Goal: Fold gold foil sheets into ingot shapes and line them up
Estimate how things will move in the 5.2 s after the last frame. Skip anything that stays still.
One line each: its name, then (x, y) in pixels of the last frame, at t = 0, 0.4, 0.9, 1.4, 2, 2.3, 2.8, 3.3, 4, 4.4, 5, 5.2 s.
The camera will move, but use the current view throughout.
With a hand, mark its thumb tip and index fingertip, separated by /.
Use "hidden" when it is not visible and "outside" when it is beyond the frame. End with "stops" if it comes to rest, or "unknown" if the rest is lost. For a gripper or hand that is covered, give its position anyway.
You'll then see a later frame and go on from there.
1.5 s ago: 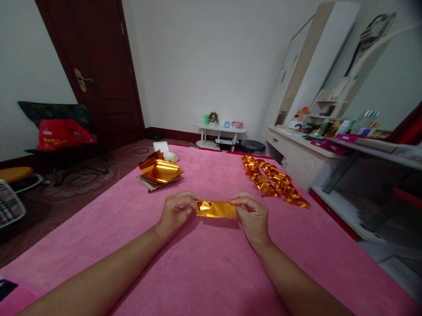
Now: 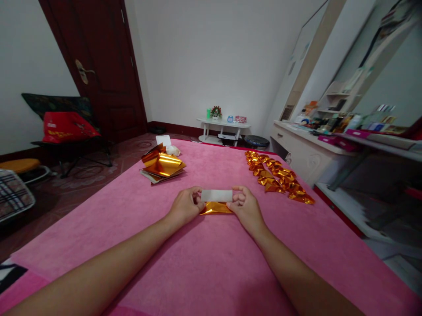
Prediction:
left hand: (205, 204)/(207, 199) (205, 206)/(207, 191) (206, 208)/(214, 202) (209, 212)/(206, 213) (208, 211)/(205, 212) (208, 212)/(205, 213) (207, 209)/(202, 215) (203, 208)/(199, 215) stops
right hand: (228, 203)/(232, 190) (229, 208)/(233, 191) (231, 208)/(230, 206) (232, 206)/(232, 210) (231, 209)/(233, 211) (230, 209)/(230, 212) (232, 211)/(233, 217) stops

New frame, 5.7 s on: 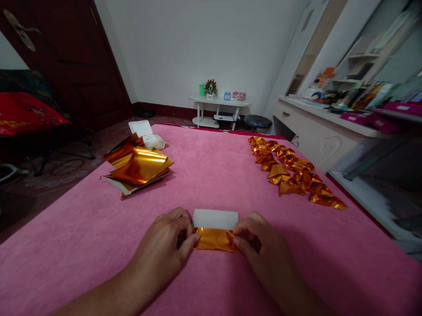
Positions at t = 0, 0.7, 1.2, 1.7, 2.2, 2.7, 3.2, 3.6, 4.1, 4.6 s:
left hand: (196, 233)/(190, 243) (211, 254)/(217, 254) (205, 258)/(211, 256) unknown
right hand: (240, 237)/(237, 237) (231, 260)/(216, 242) outside/(219, 248) (231, 295)/(230, 249) (237, 256)/(224, 251) (233, 237)/(226, 248) (225, 234)/(221, 243) (242, 241)/(243, 251) (232, 274)/(221, 240) outside/(204, 249)

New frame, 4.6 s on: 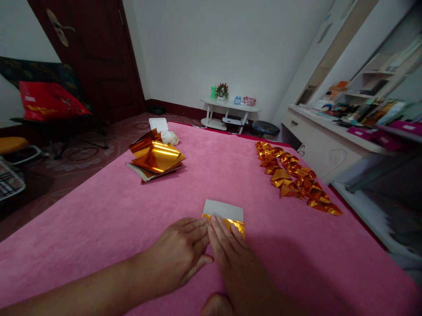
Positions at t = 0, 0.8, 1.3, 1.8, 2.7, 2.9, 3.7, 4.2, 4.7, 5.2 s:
gold foil sheet with white backing: (224, 219) (228, 214) (231, 205) (230, 206) (232, 203) (235, 203) stops
left hand: (213, 260)/(218, 236) (213, 227)/(220, 223) (220, 226)/(232, 218) (219, 222)/(232, 220) (223, 222)/(240, 221) (230, 219)/(238, 220) (231, 216)/(235, 220) (231, 213)/(232, 217) (231, 210)/(228, 213) (228, 210)/(225, 212)
right hand: (210, 288)/(212, 230) (235, 212)/(236, 212) (236, 209)/(238, 196) (237, 212)/(237, 190) (245, 218)/(233, 217) (250, 223)/(235, 221) (242, 221)/(239, 222) (249, 227)/(236, 226) (244, 231)/(231, 224) (244, 232)/(232, 224)

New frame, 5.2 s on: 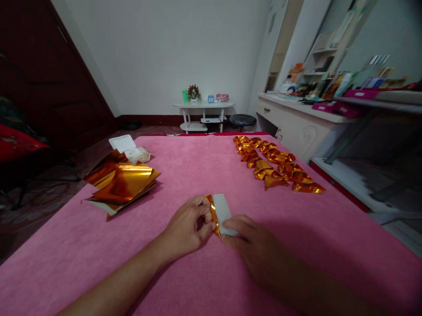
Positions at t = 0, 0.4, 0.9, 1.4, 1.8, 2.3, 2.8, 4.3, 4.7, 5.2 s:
left hand: (212, 223)/(208, 228) (212, 224)/(208, 229) (214, 224)/(208, 228) (214, 222)/(209, 228) (213, 224)/(209, 228) (213, 223)/(209, 228) (214, 223)/(209, 227) (208, 221)/(206, 216) (208, 221)/(204, 219) (211, 222)/(207, 204)
right hand: (232, 245)/(217, 240) (231, 245)/(216, 240) (231, 244)/(218, 240) (232, 243)/(217, 241) (235, 242)/(218, 237) (231, 243)/(216, 241) (228, 245)/(216, 242) (232, 239)/(219, 234) (224, 197)/(222, 201) (213, 199)/(215, 198)

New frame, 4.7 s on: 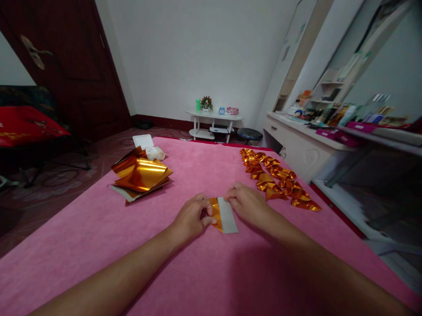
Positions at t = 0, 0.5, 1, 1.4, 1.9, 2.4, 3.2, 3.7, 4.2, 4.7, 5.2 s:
gold foil sheet with white backing: (222, 215) (223, 218) (222, 204) (221, 203) (215, 215) (219, 214) (205, 244) (210, 247) (205, 234) (203, 230) (202, 229)
left hand: (213, 220)/(210, 217) (215, 221)/(213, 205) (214, 209)/(211, 209) (214, 200)/(212, 206) (211, 205)/(210, 210) (212, 202)/(199, 215) (216, 222)/(209, 219) (218, 276)/(215, 246) (205, 261)/(203, 263) (196, 253)/(202, 249) (198, 252)/(201, 250)
right hand: (229, 200)/(226, 204) (218, 201)/(220, 200) (221, 185)/(227, 189) (227, 184)/(234, 187) (212, 197)/(212, 199) (217, 189)/(223, 201) (225, 246)/(216, 255) (232, 249)/(213, 243) (229, 248)/(213, 239) (220, 245)/(212, 244) (214, 246)/(211, 248)

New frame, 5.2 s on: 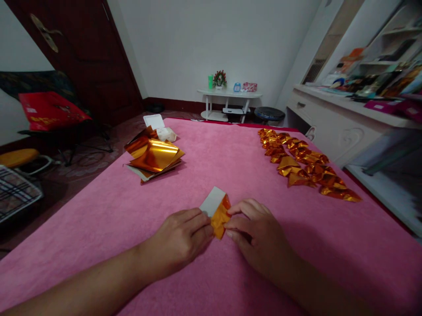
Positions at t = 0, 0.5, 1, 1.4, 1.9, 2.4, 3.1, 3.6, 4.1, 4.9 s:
left hand: (213, 235)/(215, 233) (209, 235)/(214, 232) (204, 235)/(209, 235) (205, 234)/(210, 235) (205, 236)/(208, 239) (206, 239)/(213, 238) (212, 239)/(216, 240) (211, 238)/(216, 240) (210, 240)/(218, 241) (203, 229)/(215, 230)
right hand: (230, 229)/(226, 231) (225, 226)/(224, 231) (225, 220)/(227, 226) (225, 218)/(228, 225) (224, 220)/(227, 225) (225, 218)/(228, 224) (223, 222)/(224, 229) (231, 234)/(220, 235) (232, 225)/(228, 213) (225, 223)/(219, 223)

